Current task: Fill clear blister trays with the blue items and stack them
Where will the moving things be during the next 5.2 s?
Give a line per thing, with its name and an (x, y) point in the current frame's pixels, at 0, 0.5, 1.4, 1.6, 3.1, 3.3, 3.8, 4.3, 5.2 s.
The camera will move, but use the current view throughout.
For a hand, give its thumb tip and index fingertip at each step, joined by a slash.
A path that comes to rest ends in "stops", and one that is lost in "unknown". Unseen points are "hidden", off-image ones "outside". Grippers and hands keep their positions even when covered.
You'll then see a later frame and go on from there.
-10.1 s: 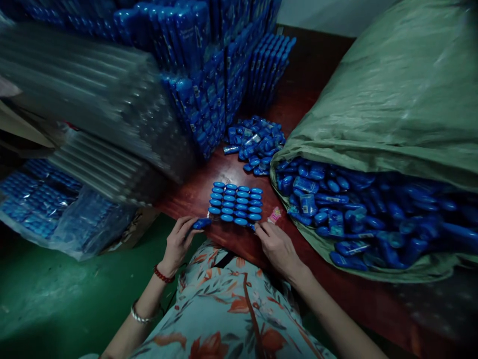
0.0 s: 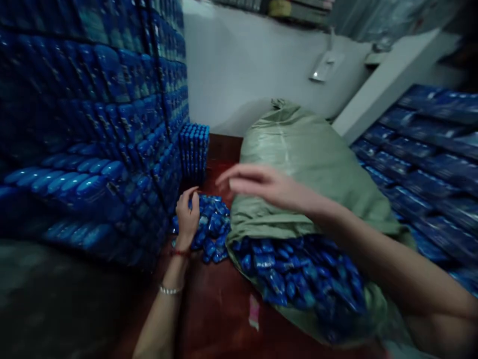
small blue item: hidden hidden hidden hidden (234, 322) (234, 322) (231, 306) (221, 297) outside
small blue item: hidden hidden hidden hidden (283, 357) (283, 357) (283, 357) (255, 317) outside
left hand: (195, 196)/(197, 189) (209, 218)/(202, 210) outside outside (232, 356)/(228, 330) outside (226, 323)/(236, 311) (221, 304)/(224, 294) outside/(217, 356)
right hand: (234, 180)/(225, 175) outside/(410, 354) outside outside (291, 354)/(286, 327) (276, 351)/(277, 317) (274, 323)/(264, 311) (246, 309)/(238, 291) (243, 352)/(230, 340)

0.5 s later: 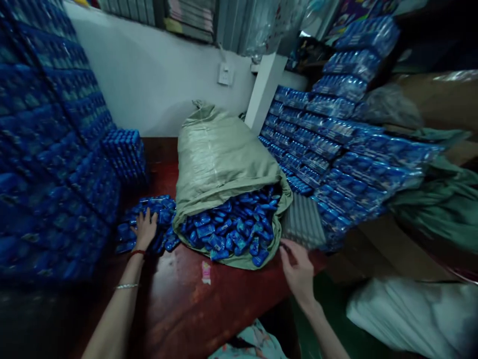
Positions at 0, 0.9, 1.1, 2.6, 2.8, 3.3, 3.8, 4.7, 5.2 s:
clear blister tray: hidden (323, 242) (336, 263) (199, 320) (194, 324) (188, 316) stops
small blue item: hidden hidden hidden (187, 283) (187, 283) (182, 273) (173, 271) (171, 314) (179, 292)
small blue item: hidden hidden hidden (203, 274) (203, 274) (203, 274) (191, 265) (181, 302) (188, 285)
left hand: (155, 214)/(148, 209) (276, 266)/(284, 255) (288, 287)/(291, 260) (182, 302)/(179, 289) (200, 349)/(198, 313) (179, 286)/(187, 275) (174, 276)/(177, 268) (162, 334)/(171, 309) (180, 306)/(183, 289)
right hand: (282, 249)/(278, 242) (310, 250)/(309, 250) (347, 275)/(352, 275) (228, 281)/(226, 268) (220, 286)/(220, 265) (216, 269)/(210, 265) (197, 271)/(190, 262) (194, 297)/(184, 296) (199, 288)/(192, 278)

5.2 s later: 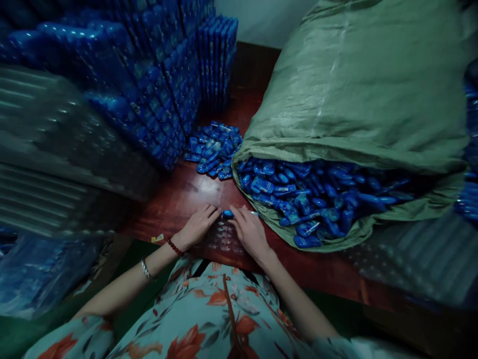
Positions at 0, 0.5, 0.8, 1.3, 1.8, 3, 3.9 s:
small blue item: (254, 224) (254, 223) (258, 232) (230, 222) (232, 223) (223, 219) (223, 219)
small blue item: hidden hidden (210, 189) (214, 221) (221, 221) (208, 215) (208, 215)
small blue item: hidden hidden hidden hidden hidden (232, 229) (221, 225)
left hand: (215, 221)/(222, 213) (227, 176)/(227, 174) (205, 192)/(207, 188) (205, 227)/(215, 220) (217, 228)/(227, 222) (207, 235)/(215, 227) (249, 193)/(258, 190)
right hand: (235, 221)/(232, 209) (253, 224)/(258, 226) (261, 236)/(260, 228) (241, 227)/(229, 221) (242, 226)/(235, 213) (242, 234)/(232, 228) (271, 205)/(267, 198)

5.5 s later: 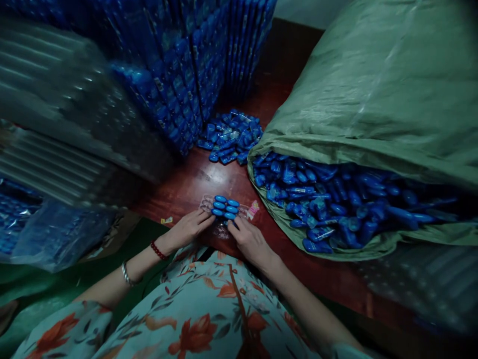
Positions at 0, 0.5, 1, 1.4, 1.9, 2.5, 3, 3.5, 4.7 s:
small blue item: hidden hidden hidden (251, 188) (206, 225) (220, 224) (217, 222) (217, 218) (218, 214)
small blue item: hidden hidden hidden (243, 240) (228, 229) (230, 228) (226, 226) (228, 224) (232, 221)
left hand: (205, 224)/(217, 219) (213, 226)/(220, 222) (263, 182)/(268, 183) (244, 186)/(254, 185) (198, 232)/(205, 225) (215, 236)/(220, 235) (209, 231)/(215, 231) (213, 228)/(217, 228) (190, 223)/(189, 215)
right hand: (235, 230)/(227, 225) (228, 230)/(221, 220) (286, 195)/(277, 186) (246, 245)/(245, 234) (236, 236)/(227, 228) (228, 233)/(223, 225) (232, 232)/(223, 223) (233, 228)/(229, 219) (251, 242)/(249, 238)

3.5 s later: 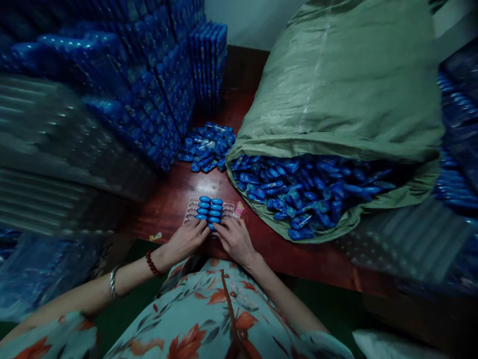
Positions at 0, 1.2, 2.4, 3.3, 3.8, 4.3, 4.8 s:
small blue item: (205, 199) (205, 199) (205, 199) (213, 196) stops
small blue item: (217, 201) (217, 201) (217, 201) (225, 202) stops
small blue item: hidden (179, 228) (197, 226) (201, 225) stops
small blue item: hidden (229, 241) (211, 227) (216, 231) stops
small blue item: hidden hidden hidden hidden hidden (203, 182) (187, 198)
small blue item: hidden hidden hidden hidden (265, 185) (249, 215) (243, 206)
left hand: (201, 235)/(206, 234) (177, 232)/(176, 226) (195, 236)/(203, 229) (221, 215)/(214, 196) (239, 188)/(247, 179) (204, 177)/(205, 169) (181, 198)/(184, 192)
right hand: (220, 231)/(215, 223) (238, 240)/(237, 238) (219, 230)/(214, 228) (256, 196)/(263, 182) (266, 188)/(266, 184) (253, 216)/(250, 210) (243, 207)/(242, 205)

